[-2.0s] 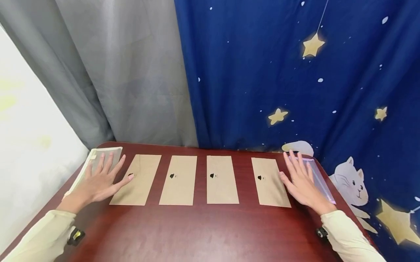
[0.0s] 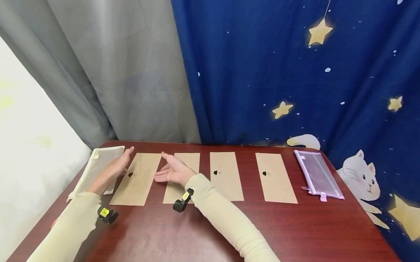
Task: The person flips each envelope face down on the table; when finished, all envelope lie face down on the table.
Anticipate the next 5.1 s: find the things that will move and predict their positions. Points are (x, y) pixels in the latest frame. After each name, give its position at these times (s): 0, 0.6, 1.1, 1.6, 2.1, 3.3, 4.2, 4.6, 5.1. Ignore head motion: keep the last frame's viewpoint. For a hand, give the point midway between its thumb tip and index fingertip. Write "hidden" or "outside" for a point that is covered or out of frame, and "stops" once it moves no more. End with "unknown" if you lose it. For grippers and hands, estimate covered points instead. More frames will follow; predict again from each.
brown paper envelope: (137, 178) (139, 176) (142, 169) (145, 166) (150, 157) (153, 149) (150, 160) (146, 170) (145, 175)
left hand: (129, 157) (127, 157) (128, 159) (129, 155) (135, 145) (145, 166) (134, 165) (125, 171) (126, 174)
right hand: (157, 162) (151, 165) (155, 162) (159, 163) (139, 163) (146, 160) (160, 159) (159, 169) (161, 172)

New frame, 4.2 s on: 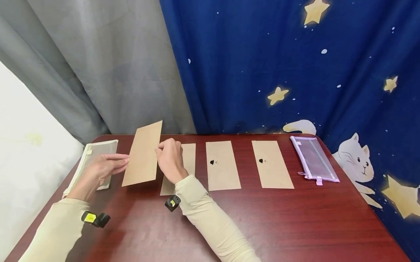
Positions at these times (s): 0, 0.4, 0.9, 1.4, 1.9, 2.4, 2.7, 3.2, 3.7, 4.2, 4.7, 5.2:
brown paper envelope: (143, 154) (140, 163) (140, 168) stops
brown paper envelope: (179, 169) (179, 169) (179, 169) (179, 169) (179, 169) (179, 169) (179, 169) (181, 165) (184, 157) (184, 154) (182, 149) (179, 148)
left hand: (127, 160) (119, 166) (120, 169) (121, 167) (156, 160) (163, 160) (164, 160) (162, 160) (164, 154) (164, 148) stops
right hand: (153, 152) (154, 162) (156, 165) (160, 161) (190, 152) (195, 157) (192, 157) (191, 158) (194, 151) (195, 149) (168, 158) (165, 161)

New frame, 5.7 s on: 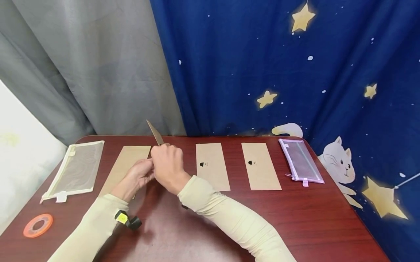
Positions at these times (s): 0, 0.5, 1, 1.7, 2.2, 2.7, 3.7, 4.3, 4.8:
brown paper envelope: (160, 144) (163, 144) (166, 146) (170, 155) (167, 166) stops
left hand: (156, 161) (161, 161) (162, 161) (151, 160) (149, 169) (149, 172) (185, 160) (192, 158) (195, 162)
right hand: (156, 159) (159, 158) (165, 151) (180, 153) (177, 166) (177, 170) (227, 158) (226, 159) (223, 161)

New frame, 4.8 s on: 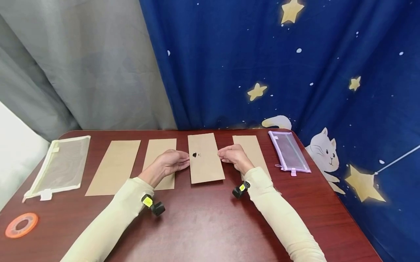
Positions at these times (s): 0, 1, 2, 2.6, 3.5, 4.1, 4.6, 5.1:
brown paper envelope: (205, 158) (200, 155) (195, 137) (193, 138) (204, 144) (203, 157) (203, 160) (203, 161)
right hand: (214, 155) (211, 149) (188, 150) (193, 150) (211, 140) (213, 158) (212, 161) (215, 160)

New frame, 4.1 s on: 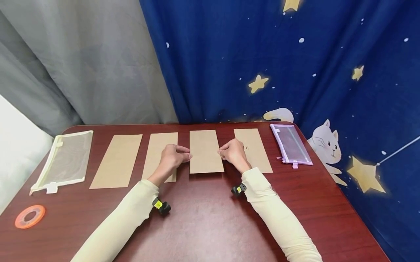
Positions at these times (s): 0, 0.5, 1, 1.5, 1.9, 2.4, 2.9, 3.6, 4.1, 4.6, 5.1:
brown paper envelope: (252, 151) (252, 151) (252, 151) (252, 151) (252, 151) (252, 151) (254, 152) (254, 149) (250, 146) (239, 136) (237, 136)
left hand: (187, 154) (186, 157) (186, 157) (214, 149) (230, 148) (235, 147) (237, 151) (234, 144) (232, 140) (226, 134) (223, 140)
right hand: (214, 151) (213, 155) (217, 154) (255, 147) (265, 149) (261, 149) (262, 150) (262, 146) unknown

